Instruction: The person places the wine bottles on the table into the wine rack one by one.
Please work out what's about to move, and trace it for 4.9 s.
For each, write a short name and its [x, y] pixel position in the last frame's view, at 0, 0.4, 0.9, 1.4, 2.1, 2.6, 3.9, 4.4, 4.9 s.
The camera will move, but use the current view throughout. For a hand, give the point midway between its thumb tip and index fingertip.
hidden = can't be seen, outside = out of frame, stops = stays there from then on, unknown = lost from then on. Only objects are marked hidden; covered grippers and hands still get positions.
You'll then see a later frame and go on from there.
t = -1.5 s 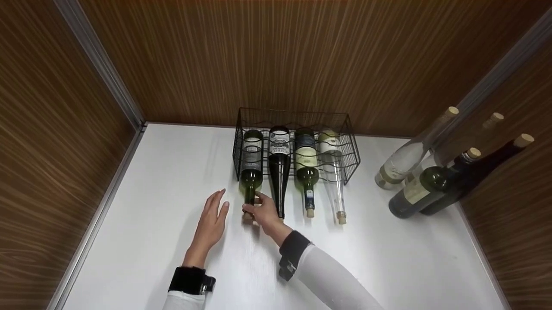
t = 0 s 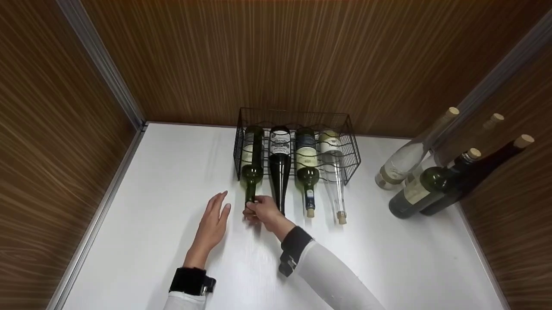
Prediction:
right hand: [251, 200] [254, 198] [253, 198] [251, 200] [255, 199] [254, 199] [314, 188] [347, 187] [379, 195]

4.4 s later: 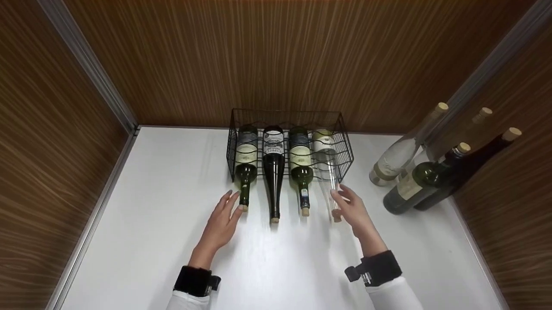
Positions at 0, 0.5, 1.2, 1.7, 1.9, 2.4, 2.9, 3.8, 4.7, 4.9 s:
green wine bottle with dark neck foil: [420, 183] [420, 183] [420, 183] [420, 182] [420, 182] [417, 183] [406, 185] [364, 176] [340, 187] [339, 186]
left hand: [246, 197] [262, 196] [286, 197] [298, 202] [297, 202] [299, 203] [295, 204] [285, 190] [296, 186] [299, 192]
right hand: [341, 185] [373, 192] [411, 198] [418, 190] [418, 188] [414, 188] [403, 188] [380, 183] [358, 183] [356, 182]

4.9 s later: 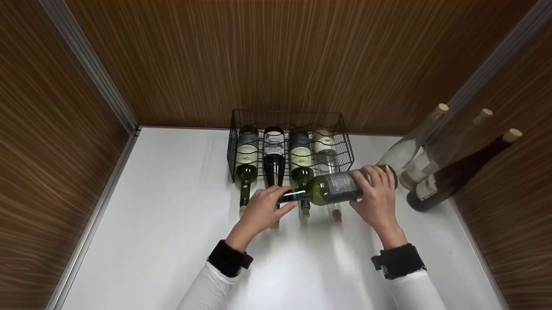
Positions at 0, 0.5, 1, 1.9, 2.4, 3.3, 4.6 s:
green wine bottle with dark neck foil: [339, 187] [328, 186] [323, 184] [315, 167] [318, 168] [324, 161] [335, 153]
left hand: [299, 193] [300, 200] [297, 203] [298, 197] [307, 198] [320, 190] [348, 186]
right hand: [357, 183] [343, 177] [337, 175] [351, 177] [357, 182] [360, 184] [367, 184]

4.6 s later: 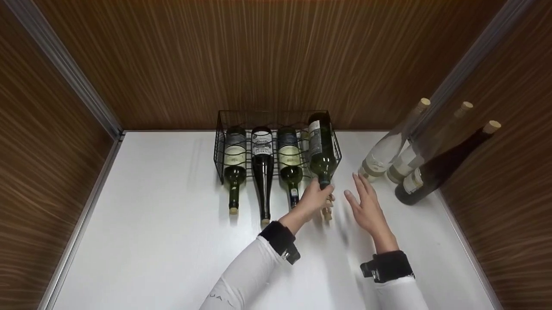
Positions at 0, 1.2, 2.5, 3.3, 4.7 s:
left hand: [336, 183] [334, 173] [331, 169] [329, 167] [268, 177]
right hand: [355, 181] [358, 181] [357, 184] [358, 183] [390, 166]

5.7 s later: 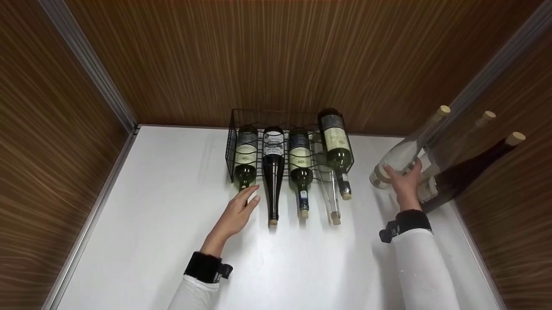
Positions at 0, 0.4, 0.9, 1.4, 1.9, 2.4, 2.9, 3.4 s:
clear wine bottle with white and gold label: [404, 154] [403, 154] [402, 158] [401, 165] [396, 162] [385, 161] [371, 162] [358, 168]
left hand: [265, 188] [265, 189] [266, 190] [271, 193] [273, 193] [276, 190] [276, 184] [273, 171]
right hand: [407, 158] [406, 157] [405, 161] [399, 168] [394, 168] [388, 164] [380, 164] [367, 167]

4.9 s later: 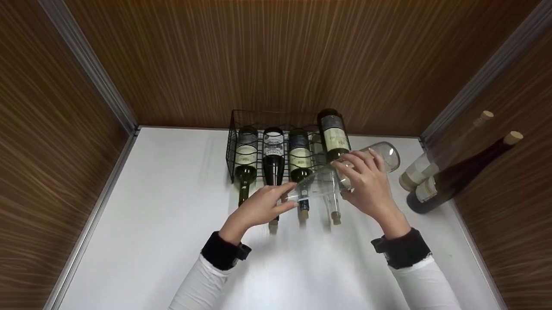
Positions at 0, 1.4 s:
clear wine bottle with white and gold label: [340, 175] [283, 146]
left hand: [303, 192] [276, 180]

